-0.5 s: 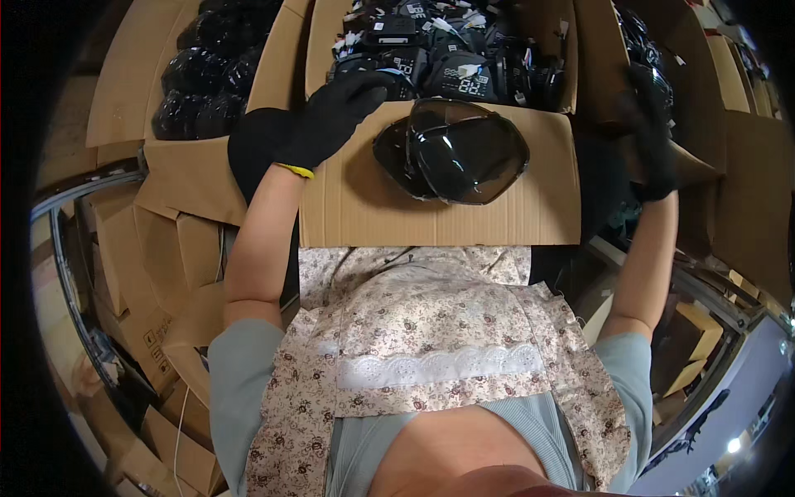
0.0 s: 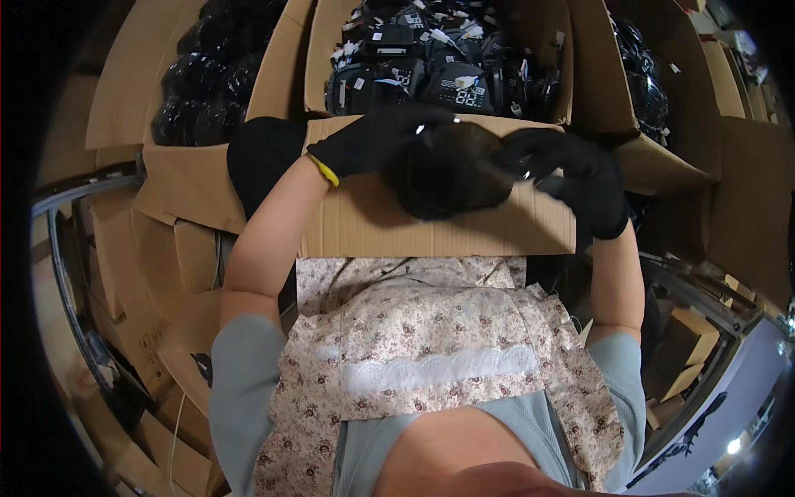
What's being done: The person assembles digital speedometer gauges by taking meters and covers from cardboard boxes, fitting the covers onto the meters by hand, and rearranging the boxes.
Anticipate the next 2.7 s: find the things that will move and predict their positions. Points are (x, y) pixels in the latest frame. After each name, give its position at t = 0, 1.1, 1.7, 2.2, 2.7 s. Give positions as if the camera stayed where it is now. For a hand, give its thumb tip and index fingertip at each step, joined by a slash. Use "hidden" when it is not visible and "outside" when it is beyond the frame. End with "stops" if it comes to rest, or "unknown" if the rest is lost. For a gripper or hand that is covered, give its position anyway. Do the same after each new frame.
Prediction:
tinted plastic gauge cover: (460, 166) (461, 211) stops
black digital speedometer meter: (370, 87) hidden (376, 87) (430, 51) (402, 58)
left hand: (429, 144)/(447, 121) (366, 66)/(368, 63) (348, 73)/(343, 68) (384, 46)/(387, 36) (383, 59)/(377, 44)
right hand: (538, 187)/(528, 160) (515, 81)/(540, 35) (503, 88)/(527, 45) (538, 79)/(536, 37) (546, 82)/(529, 36)

